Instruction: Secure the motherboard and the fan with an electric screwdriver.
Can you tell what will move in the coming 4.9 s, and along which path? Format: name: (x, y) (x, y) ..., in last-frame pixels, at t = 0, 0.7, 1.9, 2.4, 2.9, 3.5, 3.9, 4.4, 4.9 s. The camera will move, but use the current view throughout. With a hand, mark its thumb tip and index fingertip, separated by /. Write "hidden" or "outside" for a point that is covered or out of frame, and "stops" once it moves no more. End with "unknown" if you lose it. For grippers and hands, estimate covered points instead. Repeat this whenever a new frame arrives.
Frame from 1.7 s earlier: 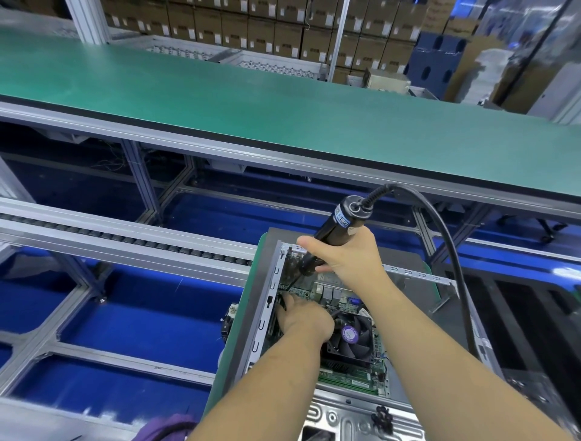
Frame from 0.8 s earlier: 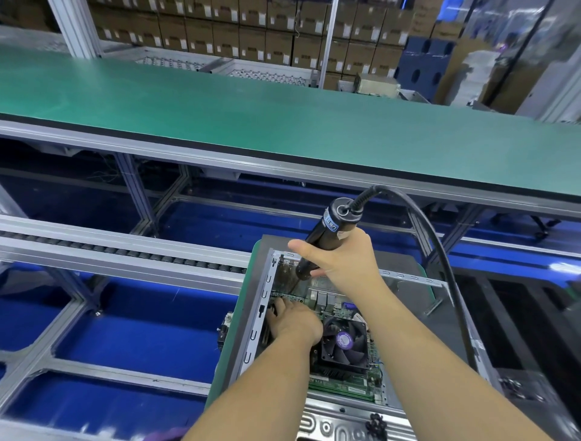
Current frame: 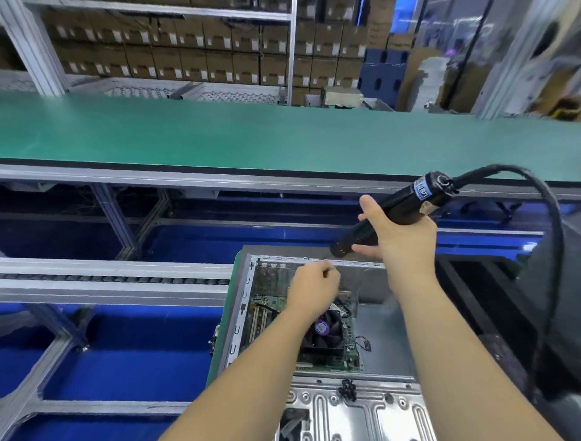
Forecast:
black electric screwdriver: (392, 211) (456, 273) (454, 402) (449, 399) (437, 387) (432, 375) (441, 367) (534, 383) outside
orange-handled screwdriver: hidden (445, 347) (445, 347) (445, 347) (445, 347) (445, 347) (444, 339) (510, 339) outside
left hand: (331, 272)/(338, 281) (438, 245)/(438, 254) (424, 344)/(421, 325) (418, 347)/(415, 332) (423, 352)/(414, 343) (422, 355)/(413, 350) (423, 355)/(414, 350) (453, 354)/(444, 357) (400, 395)/(410, 393)
right hand: (360, 200)/(370, 210) (486, 293)/(476, 305) (439, 416)/(462, 424) (438, 417)/(456, 420) (427, 401)/(446, 399) (430, 396)/(435, 396) (441, 392)/(449, 389) (513, 405)/(513, 398) outside

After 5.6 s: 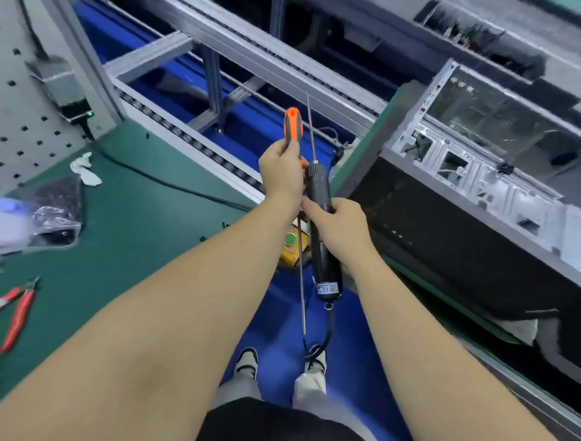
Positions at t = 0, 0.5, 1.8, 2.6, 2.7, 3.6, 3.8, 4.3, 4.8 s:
black electric screwdriver: (322, 223) (174, 233) (192, 210) (192, 210) (192, 210) (192, 210) hidden hidden hidden
orange-handled screwdriver: (297, 160) (166, 198) (144, 225) (144, 225) (144, 225) (144, 225) hidden hidden hidden
open computer case: (499, 182) (499, 182) (499, 182) (499, 182) (499, 182) (499, 182) (499, 182) (499, 182) (470, 174)
left hand: (293, 151)/(301, 157) (168, 191)/(175, 196) (270, 181)/(274, 186) (295, 230)/(296, 231) (289, 232)/(287, 240) (365, 139)/(365, 145) (445, 110)/(431, 108) (461, 105)/(425, 83) (475, 96)/(452, 73)
right hand: (302, 199)/(319, 223) (188, 219)/(201, 226) (278, 210)/(273, 204) (310, 237)/(307, 240) (303, 244)/(302, 249) (375, 159)/(361, 159) (502, 129)/(486, 121) (559, 133)/outside outside

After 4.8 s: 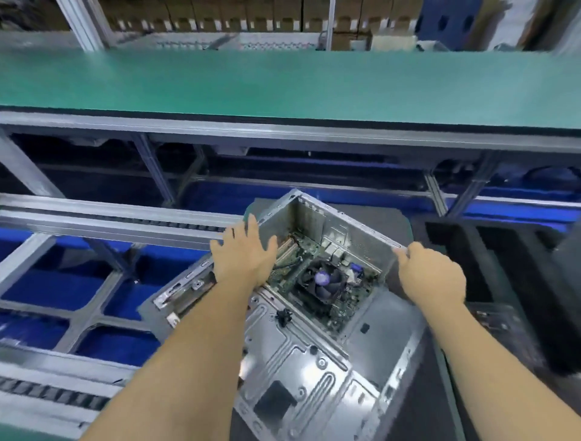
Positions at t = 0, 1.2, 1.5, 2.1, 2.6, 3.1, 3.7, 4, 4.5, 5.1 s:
open computer case: (300, 323) (306, 312) (310, 305) (298, 307) (311, 306) (323, 300) (326, 292) (329, 296) stops
small cluster of black screws: (283, 316) (283, 316) (283, 316) (283, 316) (283, 316) (283, 316) (283, 316) (303, 287) (332, 241) (219, 337)
left hand: (272, 235)/(248, 216) (296, 227)/(297, 202) (308, 219)/(315, 200) (293, 278)/(249, 236) (298, 265)/(304, 212) (307, 259)/(289, 213) (315, 251)/(307, 213) (313, 249)/(304, 211) (310, 251)/(305, 210) (225, 278)/(231, 283)
right hand: (402, 247)/(415, 261) (418, 283)/(422, 314) (422, 277)/(433, 295) (344, 210)/(357, 217) (404, 251)/(422, 267) (397, 245)/(413, 257) (394, 253)/(410, 248) (313, 250)/(322, 229) (329, 246)/(325, 239) (239, 313)/(230, 308)

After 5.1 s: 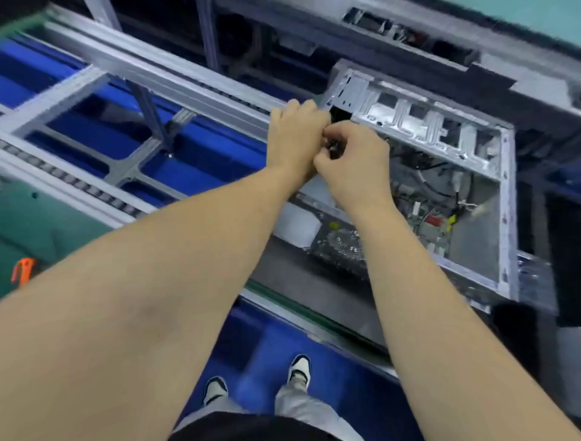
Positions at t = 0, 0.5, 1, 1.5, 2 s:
small cluster of black screws: (334, 145) (90, 295) (1, 378) (17, 375) (32, 372)
left hand: (316, 128)/(321, 132) (61, 282)/(71, 270) outside (88, 262)/(94, 261) (155, 285)/(159, 282)
right hand: (330, 155)/(321, 148) (101, 296)/(105, 285) (22, 362)/(22, 360) (118, 272)/(126, 262) (192, 291)/(209, 290)

